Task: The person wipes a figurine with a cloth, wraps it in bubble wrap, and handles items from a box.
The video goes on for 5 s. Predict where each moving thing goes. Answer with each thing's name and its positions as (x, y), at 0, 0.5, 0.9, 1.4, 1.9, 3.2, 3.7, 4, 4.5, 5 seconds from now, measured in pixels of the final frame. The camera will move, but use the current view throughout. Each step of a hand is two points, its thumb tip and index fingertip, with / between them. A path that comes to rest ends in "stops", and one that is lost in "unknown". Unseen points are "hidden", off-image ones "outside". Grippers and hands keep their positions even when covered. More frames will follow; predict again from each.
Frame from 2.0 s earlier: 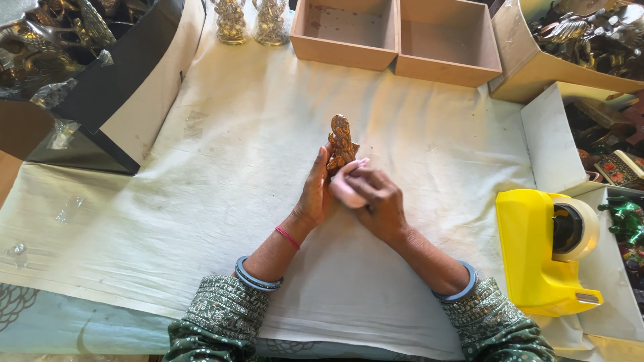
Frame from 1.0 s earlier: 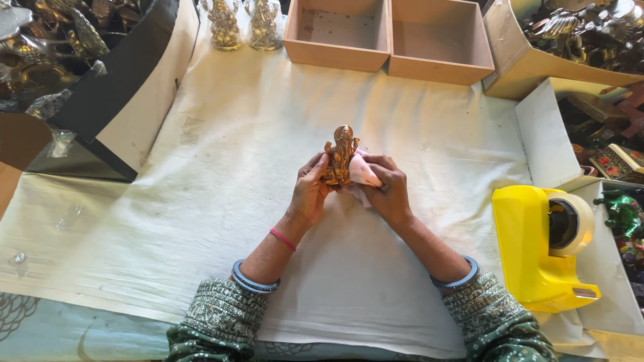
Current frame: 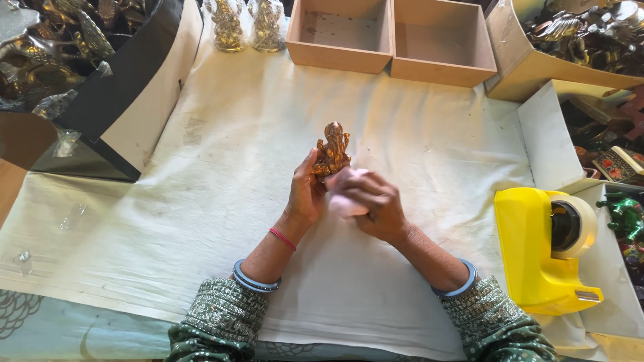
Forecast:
copper-colored deity figurine: (332, 152) (349, 163) (343, 163) (342, 159) (341, 159) (349, 152) (351, 153) (353, 154) (345, 153) (352, 175)
pink cloth: (345, 194) (368, 180) (365, 179) (364, 176) (363, 175) (369, 171) (373, 172) (373, 174) (354, 174) (379, 158)
left hand: (312, 148)/(336, 147) (329, 159)/(339, 146) (327, 159)/(340, 154) (326, 155)/(339, 153) (326, 157)/(339, 155) (342, 171)/(346, 150) (355, 180)/(351, 144) (354, 178)/(350, 145) (349, 179)/(340, 148) (354, 195)/(346, 144)
right hand: (349, 203)/(335, 189) (369, 183)/(360, 174) (363, 179)/(359, 172) (361, 175)/(358, 168) (361, 173)/(358, 167) (366, 170)/(363, 159) (375, 168)/(371, 155) (374, 169)/(371, 155) (357, 183)/(346, 155) (394, 156)/(386, 135)

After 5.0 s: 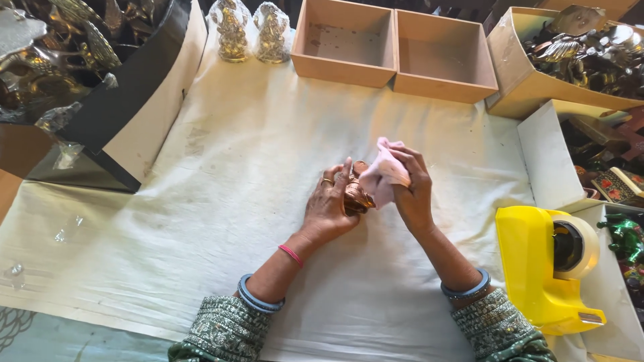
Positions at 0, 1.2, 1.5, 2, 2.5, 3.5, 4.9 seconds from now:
copper-colored deity figurine: (355, 189) (359, 180) (363, 193) (362, 195) (359, 196) (385, 186) (365, 177)
pink cloth: (383, 173) (375, 199) (398, 184) (386, 175) (376, 182) (406, 195) (389, 202)
left hand: (357, 209)/(350, 158) (345, 197)/(351, 183) (343, 194)/(352, 179) (345, 199)/(355, 183) (343, 197)/(354, 182) (370, 208)/(372, 180) (351, 195)/(355, 171)
right hand: (398, 171)/(391, 151) (377, 219)/(362, 205) (403, 191)/(399, 172) (391, 190)/(380, 167) (382, 205)/(363, 184) (397, 192)/(396, 182) (382, 203)/(386, 190)

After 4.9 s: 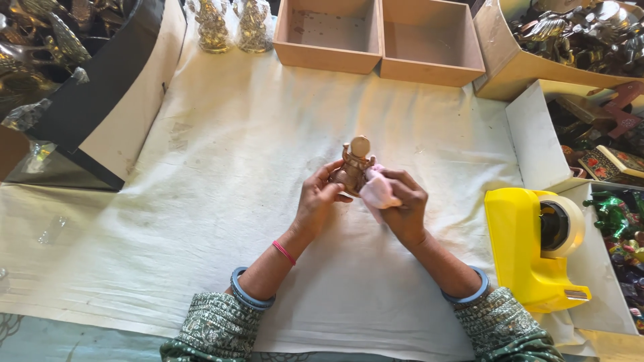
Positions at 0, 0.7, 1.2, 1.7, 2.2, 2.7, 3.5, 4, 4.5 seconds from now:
copper-colored deity figurine: (354, 167) (369, 177) (370, 179) (372, 186) (351, 170) (346, 168) (333, 156) stops
pink cloth: (378, 191) (382, 182) (394, 177) (404, 173) (373, 174) (369, 191) (362, 193) (348, 198) (347, 202)
left hand: (340, 186)/(343, 161) (367, 194)/(363, 178) (364, 191)/(366, 176) (364, 193)/(369, 184) (337, 170)/(353, 168) (317, 157)/(347, 167) (310, 158)/(335, 152) stops
right hand: (371, 192)/(375, 179) (367, 182)/(376, 159) (391, 173)/(395, 151) (403, 160)/(401, 161) (372, 186)/(369, 163) (379, 196)/(366, 175) (358, 204)/(351, 186) (357, 213)/(339, 196) (348, 212)/(334, 192)

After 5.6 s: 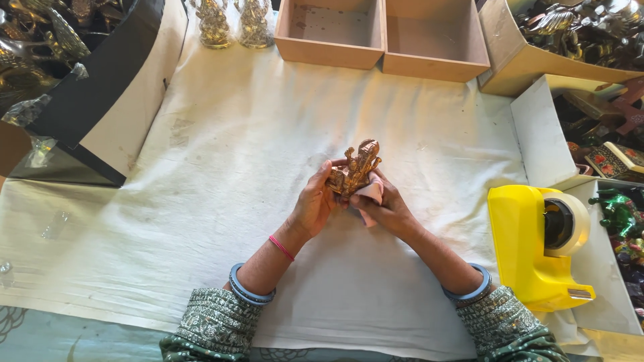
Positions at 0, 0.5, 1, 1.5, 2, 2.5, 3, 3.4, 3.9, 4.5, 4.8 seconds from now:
copper-colored deity figurine: (355, 169) (358, 159) (354, 152) (355, 156) (351, 163) (345, 155) (345, 124) (350, 130) stops
pink cloth: (371, 196) (381, 185) (373, 184) (381, 183) (376, 193) (369, 209) (348, 213) (351, 214) (360, 224) (370, 209) (362, 209)
left hand: (324, 161)/(348, 162) (335, 167)/(352, 156) (341, 171)/(348, 153) (334, 169)/(347, 154) (358, 189)/(356, 166) (349, 176)/(341, 159) (343, 140)/(337, 121) (346, 147)/(340, 127) (333, 221)/(331, 188) outside outside
right hand: (357, 198)/(351, 176) (368, 186)/(371, 170) (376, 186)/(375, 164) (380, 177)/(375, 159) (363, 189)/(368, 168) (366, 183)/(364, 181) (340, 200)/(348, 190) (346, 201)/(347, 187) (349, 216)/(346, 199) (361, 224)/(350, 185) (354, 221)/(345, 184)

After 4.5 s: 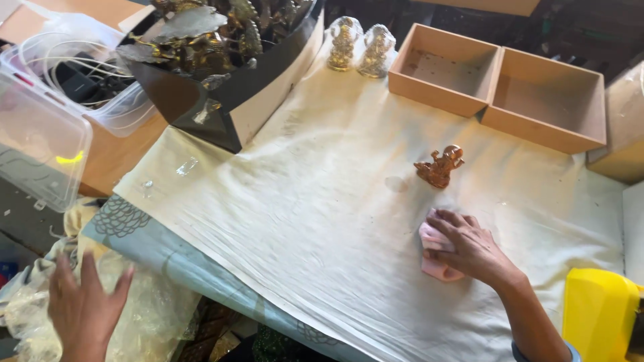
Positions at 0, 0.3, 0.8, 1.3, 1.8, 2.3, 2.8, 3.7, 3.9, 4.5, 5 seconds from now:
pink cloth: (440, 249) (433, 246) (437, 243) (460, 245) stops
narrow clear plastic wrap piece: hidden hidden (40, 275) (400, 210) (423, 200) (386, 209) (385, 209) (230, 239) outside hidden hidden
left hand: (132, 271)/(90, 253) (149, 314)/(135, 295) outside (382, 174)/(404, 166) (399, 203)/(399, 207) (347, 184)/(353, 184) (344, 173)/(355, 166) (197, 247)/(209, 236) outside (156, 290)/(154, 290) (156, 218)/(160, 208)
right hand: (428, 259)/(428, 218) (422, 253)/(423, 216) (428, 261)/(428, 216) (415, 243)/(427, 203) (438, 218)/(437, 204) (422, 229)/(425, 236) (427, 226)/(426, 244) (353, 240)/(347, 204) (367, 234)/(363, 212) (362, 233)/(358, 218) (358, 232)/(356, 210)

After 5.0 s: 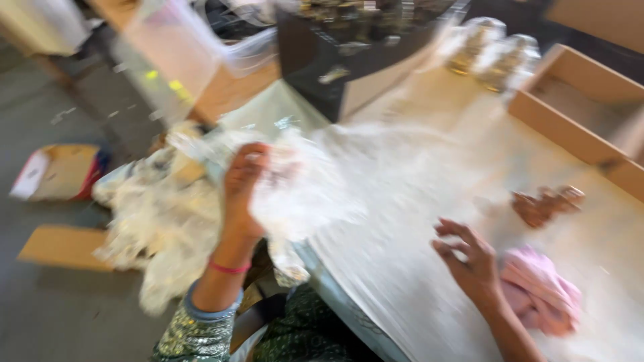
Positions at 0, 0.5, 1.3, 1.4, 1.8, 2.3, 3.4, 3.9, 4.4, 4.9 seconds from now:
large clear plastic wrap piece: (302, 191) (452, 238) (472, 267) (478, 259) (485, 243) (510, 229) (190, 223) hidden hidden hidden
small clear plastic wrap piece: (292, 201) (421, 235) (413, 208) (384, 170) (402, 185) (395, 173) (421, 180) (455, 230) (477, 235) (452, 193)
left hand: (269, 158)/(274, 150) (458, 196)/(472, 195) (382, 184)/(406, 168) (351, 162)/(352, 164) (371, 165)/(369, 135) (377, 155)/(374, 125) (227, 244)/(219, 231) (305, 190)/(301, 160) (498, 194)/(504, 201) (414, 132)/(426, 134)
right hand: (436, 243)/(441, 220) (470, 263)/(478, 217) (511, 242)/(501, 234) (517, 244)/(508, 234) (532, 248)/(526, 235) (576, 262)/(573, 233) (448, 215)/(446, 196) (503, 260)/(498, 247) (523, 258)/(534, 236) (513, 287)/(510, 273)

